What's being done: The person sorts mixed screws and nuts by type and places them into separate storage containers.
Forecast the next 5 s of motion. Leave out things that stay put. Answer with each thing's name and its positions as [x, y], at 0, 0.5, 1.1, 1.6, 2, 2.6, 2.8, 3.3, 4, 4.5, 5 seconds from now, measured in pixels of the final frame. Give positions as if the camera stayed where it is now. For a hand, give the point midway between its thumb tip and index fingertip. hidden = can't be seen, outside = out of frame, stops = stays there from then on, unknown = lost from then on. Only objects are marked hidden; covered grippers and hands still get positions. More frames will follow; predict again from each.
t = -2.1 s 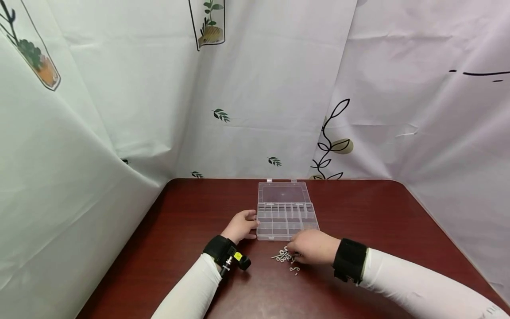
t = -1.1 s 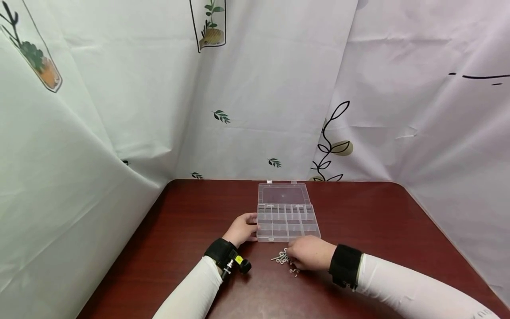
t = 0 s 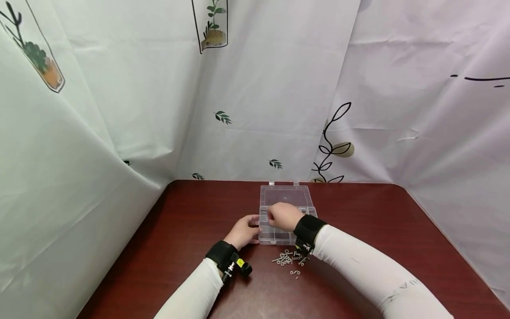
silver screw: [276, 261] [276, 261] [276, 261] [276, 261] [275, 258] [272, 249] [272, 235] [267, 222] [266, 222] [266, 227] [266, 227]
right hand: [273, 223] [268, 223] [275, 239] [278, 261] [280, 261] [278, 252] [275, 238] [271, 225] [269, 224] [270, 226] [284, 249]

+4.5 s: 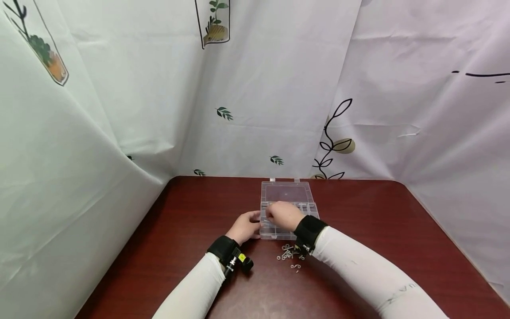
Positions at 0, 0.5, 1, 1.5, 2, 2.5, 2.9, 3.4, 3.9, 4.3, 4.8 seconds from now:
long dark screw: hidden hidden hidden [290, 248] [288, 243] [282, 221] [272, 212] [268, 214] [268, 216] stops
right hand: [271, 221] [284, 244] [295, 249] [295, 250] [293, 249] [281, 225] [273, 214] [271, 217] stops

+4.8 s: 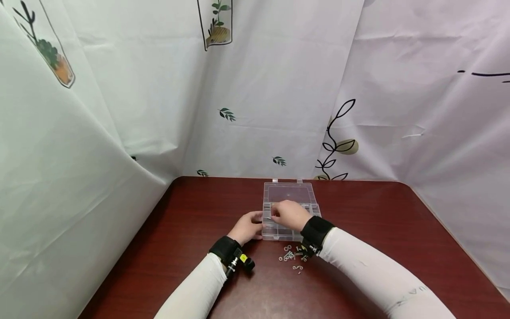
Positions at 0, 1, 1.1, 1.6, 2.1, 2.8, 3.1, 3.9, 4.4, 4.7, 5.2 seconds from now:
long metal screw: hidden hidden hidden [287, 254] [287, 251] [284, 254] [284, 252] [280, 224] [272, 215] stops
right hand: [274, 220] [292, 253] [294, 253] [294, 255] [290, 257] [290, 257] [290, 256] [282, 228] [273, 217] stops

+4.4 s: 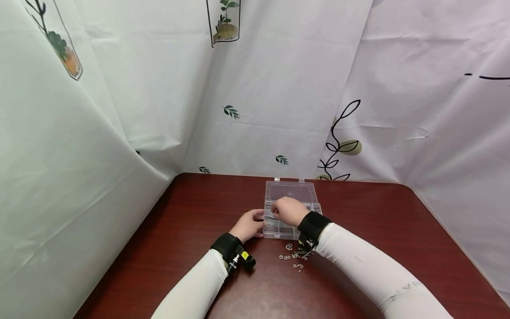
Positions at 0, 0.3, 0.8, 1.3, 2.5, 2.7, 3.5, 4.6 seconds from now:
right hand: [275, 216] [273, 217] [272, 219] [274, 216] [305, 247] [308, 249] [307, 253] [308, 255]

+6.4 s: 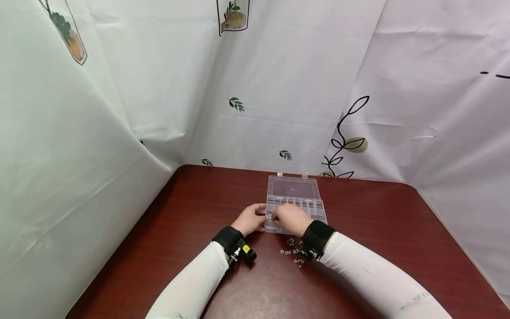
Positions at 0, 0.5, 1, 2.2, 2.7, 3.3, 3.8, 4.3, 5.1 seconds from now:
short silver screw: hidden hidden hidden hidden [302, 247] [301, 246] [299, 245] [291, 228] [273, 220]
right hand: [277, 224] [274, 225] [273, 224] [306, 251] [308, 251] [307, 251] [306, 247] [294, 232] [275, 224]

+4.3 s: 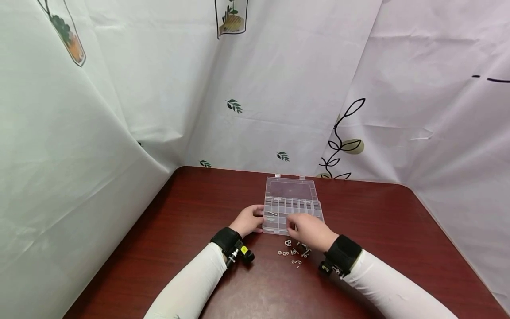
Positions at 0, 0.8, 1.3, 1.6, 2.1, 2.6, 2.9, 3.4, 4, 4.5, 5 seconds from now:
short silver screw: [288, 229] [271, 221] stops
right hand: [291, 233] [272, 225] [275, 226] [276, 226] [272, 224] [284, 229] [296, 237] [300, 248] [303, 254] stops

